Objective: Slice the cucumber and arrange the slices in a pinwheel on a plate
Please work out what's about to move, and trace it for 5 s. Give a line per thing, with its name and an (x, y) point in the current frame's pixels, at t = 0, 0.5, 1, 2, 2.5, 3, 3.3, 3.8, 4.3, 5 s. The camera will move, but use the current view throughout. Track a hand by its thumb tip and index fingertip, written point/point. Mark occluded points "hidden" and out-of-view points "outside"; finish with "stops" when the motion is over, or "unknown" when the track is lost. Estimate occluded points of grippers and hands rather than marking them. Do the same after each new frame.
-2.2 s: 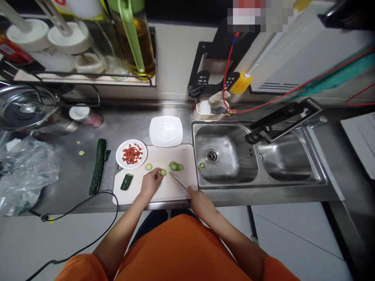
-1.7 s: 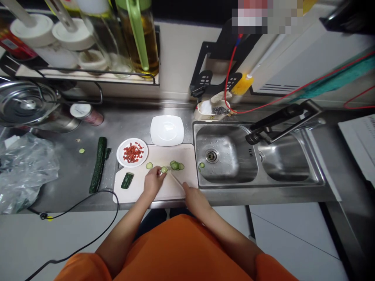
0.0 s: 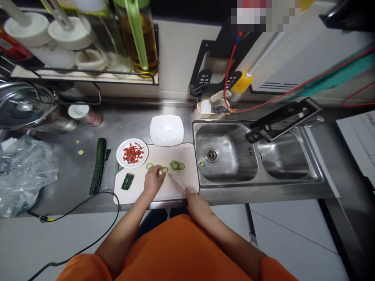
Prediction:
round cucumber slice: (165, 169) (151, 166) (150, 166) (149, 166) (149, 166) (149, 166) (149, 166) (149, 166) (149, 166) hidden
round cucumber slice: hidden hidden (175, 166) (173, 165) (165, 167) (164, 167) (165, 168) (165, 167) (165, 167) (159, 166)
left hand: (164, 171)/(163, 169) (148, 167)/(147, 167) (146, 167)/(147, 167) (172, 167)/(173, 167) (162, 167)/(163, 166) (163, 171)/(163, 166) (162, 171)/(163, 166) (162, 171)/(163, 166) (162, 171)/(163, 165) (156, 167)/(157, 166)
right hand: (193, 203)/(186, 193) (196, 203)/(187, 194) (196, 204)/(187, 193) (197, 203)/(188, 193) (197, 202)/(188, 193) (191, 197)/(184, 189) (187, 193)/(181, 187) (186, 193)/(180, 187) (184, 199)/(179, 185) (195, 202)/(187, 194)

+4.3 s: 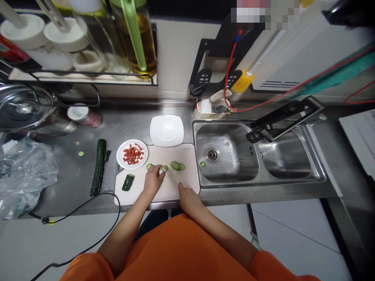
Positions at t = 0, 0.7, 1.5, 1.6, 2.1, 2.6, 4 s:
round cucumber slice: (165, 168) (160, 167) (151, 166) stops
round cucumber slice: hidden (176, 166) (176, 166) (176, 166) (176, 166) (174, 166) (164, 167)
left hand: (163, 172)/(163, 166) (156, 168)/(157, 167) (148, 169)/(148, 166) (151, 168)/(152, 165) (174, 167)/(176, 163) (171, 167)/(173, 165) (163, 170)/(163, 165)
right hand: (185, 200)/(180, 186) (196, 203)/(187, 195) (196, 203)/(187, 192) (196, 202)/(187, 191) (196, 202)/(187, 193) (195, 202)/(188, 193) (186, 192)/(180, 186)

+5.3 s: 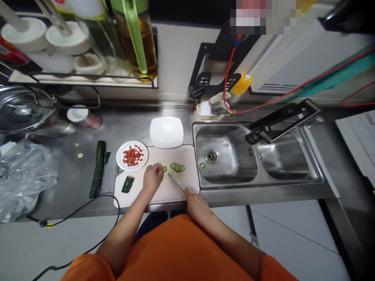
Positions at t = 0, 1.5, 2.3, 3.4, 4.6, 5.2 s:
round cucumber slice: (165, 169) (149, 168) (149, 168) (149, 168) (149, 168) hidden
round cucumber slice: (182, 168) (182, 168) (168, 167) (164, 168) (164, 168) (158, 167)
left hand: (162, 169)/(162, 170) (182, 168)/(181, 166) (166, 166)/(165, 166) (161, 172)/(164, 166) (162, 171)/(163, 165) (156, 168)/(157, 168)
right hand: (191, 205)/(186, 191) (191, 207)/(186, 193) (193, 201)/(187, 192) (184, 193)/(179, 187) (187, 199)/(182, 190) (194, 201)/(187, 192)

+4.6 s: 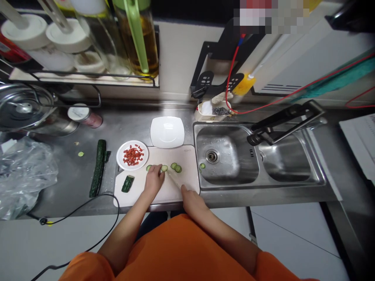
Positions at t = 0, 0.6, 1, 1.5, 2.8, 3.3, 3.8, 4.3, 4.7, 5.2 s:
round cucumber slice: (164, 168) (159, 167) (150, 169) (149, 168) (149, 168) (149, 168) (149, 168) (149, 168) hidden hidden
round cucumber slice: (176, 167) (176, 167) (176, 167) (175, 167) (164, 168) stops
left hand: (162, 171)/(163, 165) (156, 168)/(157, 168) (147, 170)/(148, 168) (174, 168)/(176, 166) (163, 167)/(166, 163) (161, 172)/(163, 166) stops
right hand: (187, 200)/(182, 190) (194, 202)/(187, 192) (193, 202)/(187, 192) (193, 202)/(187, 193) (195, 202)/(187, 192) (185, 195)/(179, 188) (184, 193)/(178, 188) (182, 193)/(177, 186) (187, 199)/(182, 191) (193, 205)/(187, 194)

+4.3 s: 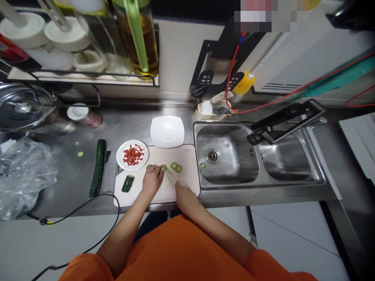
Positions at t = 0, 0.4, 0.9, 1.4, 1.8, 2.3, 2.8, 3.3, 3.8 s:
kitchen knife: (173, 179) (176, 183) (179, 186) (180, 186) (180, 187) (181, 187) (180, 185) (177, 182) (174, 180)
round cucumber slice: (163, 168) (163, 168) (164, 168) (150, 168) stops
round cucumber slice: (179, 169) (179, 169) (179, 169) (179, 169) (179, 169) (179, 169) (164, 170) stops
left hand: (162, 171)/(163, 167) (161, 171)/(163, 166) (163, 169)/(163, 168) (147, 168)/(147, 169) (160, 167)/(161, 164) (179, 169)/(179, 168) (161, 168)/(162, 168) (161, 173)/(162, 168) (161, 173)/(162, 167)
right hand: (183, 193)/(177, 186) (188, 199)/(182, 190) (194, 204)/(187, 194) (194, 203)/(187, 194) (195, 204)/(188, 195) (195, 203)/(187, 194) (193, 203)/(187, 192) (190, 199)/(184, 192) (185, 194)/(179, 189)

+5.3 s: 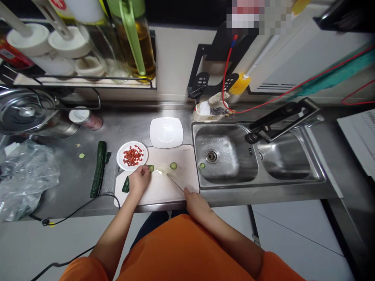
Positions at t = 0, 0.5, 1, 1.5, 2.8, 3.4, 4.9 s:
kitchen knife: (178, 185) (178, 185) (178, 186) (178, 184) (172, 177) (172, 176) (179, 184)
round cucumber slice: (173, 165) (173, 165) (174, 166) (169, 166) (164, 166) (165, 166) (149, 168)
left hand: (149, 169)/(148, 168) (156, 167)/(158, 163) (173, 166)/(175, 164) (165, 166)/(170, 167) (163, 168)/(163, 166) (163, 168)/(163, 166) (145, 169)/(145, 168)
right hand: (191, 201)/(185, 192) (192, 201)/(185, 192) (192, 201)/(185, 194) (192, 201)/(186, 194) (183, 191)/(177, 185) (182, 190)/(177, 184) (194, 200)/(186, 191)

